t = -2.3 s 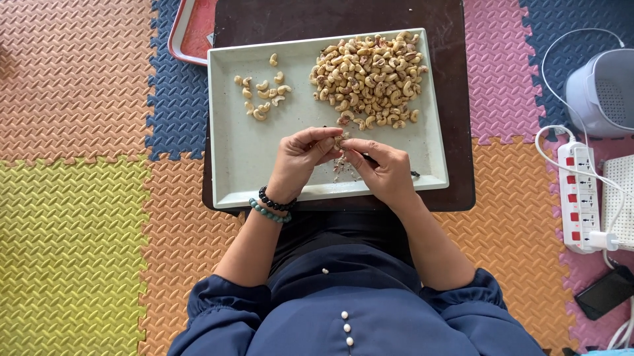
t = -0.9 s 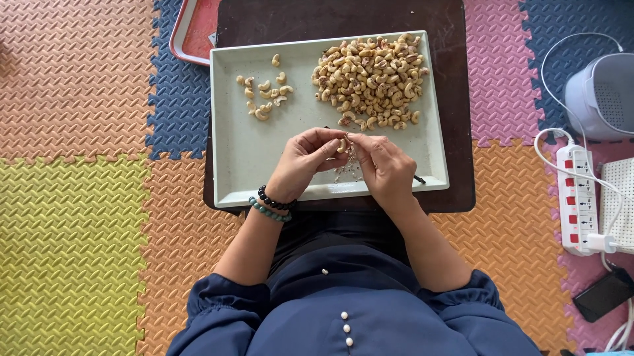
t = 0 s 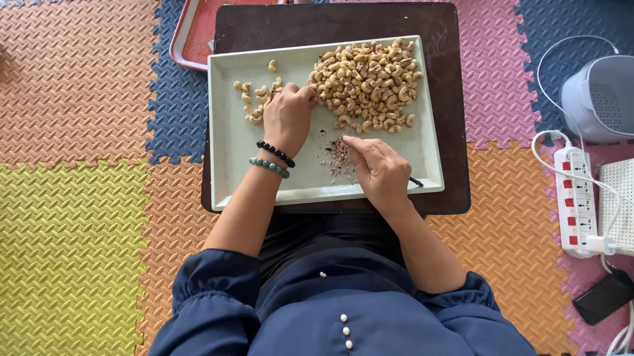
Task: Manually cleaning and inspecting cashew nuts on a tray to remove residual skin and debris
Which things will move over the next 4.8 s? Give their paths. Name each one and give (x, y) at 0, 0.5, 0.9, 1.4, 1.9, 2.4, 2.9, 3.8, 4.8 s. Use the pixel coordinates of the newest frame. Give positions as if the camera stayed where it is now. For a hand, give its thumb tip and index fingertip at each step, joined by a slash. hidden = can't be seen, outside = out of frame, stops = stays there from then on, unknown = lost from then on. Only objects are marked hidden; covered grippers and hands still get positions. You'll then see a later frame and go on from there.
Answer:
cashew nut: (313, 95) (339, 137) (342, 140) stops
left hand: (316, 102)/(311, 98) (335, 132)/(338, 131) (339, 146)/(341, 137) (337, 147)/(341, 139) (335, 146)/(337, 137) (336, 147)/(340, 144) (339, 149)/(339, 140) stops

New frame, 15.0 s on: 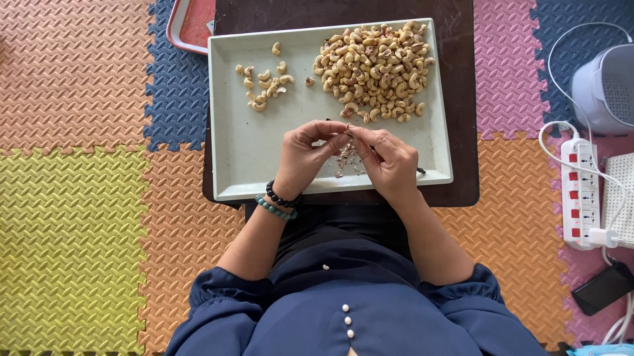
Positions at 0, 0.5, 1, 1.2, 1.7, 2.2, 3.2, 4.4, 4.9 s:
cashew nut: (348, 130) (352, 129) (349, 129) (348, 131) (349, 130) (347, 131) (279, 86) hidden hidden
cashew nut with brown skin patches: (309, 81) (309, 81) (309, 81) (309, 81) (309, 81) (309, 81) (309, 81) (344, 123) (344, 135)
left hand: (348, 139)/(344, 129) (347, 136)/(346, 129) (346, 137)/(344, 127) (346, 138)/(344, 130) (345, 135)/(343, 128) (343, 134)/(342, 123) (277, 85)/(279, 79) (337, 133)/(341, 112) (344, 144)/(340, 125)

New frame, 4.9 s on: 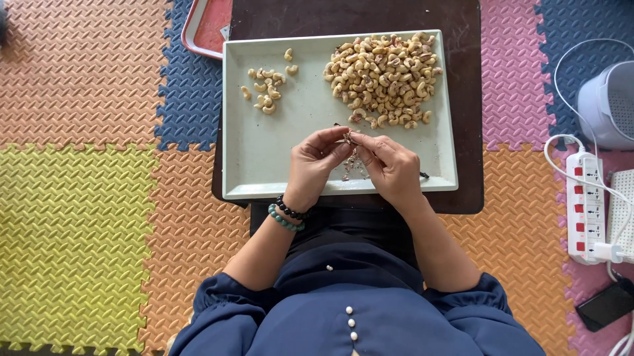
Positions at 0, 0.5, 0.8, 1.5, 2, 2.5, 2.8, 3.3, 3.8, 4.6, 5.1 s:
cashew nut with brown skin patches: (348, 137) (349, 138) (351, 138) (354, 130) (354, 130) (356, 129) (359, 127) (362, 130) (356, 129) (356, 131) (358, 125)
left hand: (347, 147)/(344, 129) (353, 150)/(344, 131) (353, 149)/(345, 130) (351, 142)/(350, 125) (350, 142)/(350, 126) (352, 138)/(352, 123) (357, 132)/(356, 120) (358, 138)/(358, 128) (354, 133)/(357, 121) (359, 135)/(357, 126) (353, 130)/(354, 117)
right hand: (355, 147)/(350, 138) (359, 147)/(354, 137) (356, 147)/(353, 136) (361, 142)/(356, 131) (360, 141)/(355, 132) (364, 137)/(356, 131) (366, 136)/(360, 129) (366, 133)/(361, 124) (365, 138)/(358, 129) (364, 135)/(359, 132) (366, 134)/(361, 121)

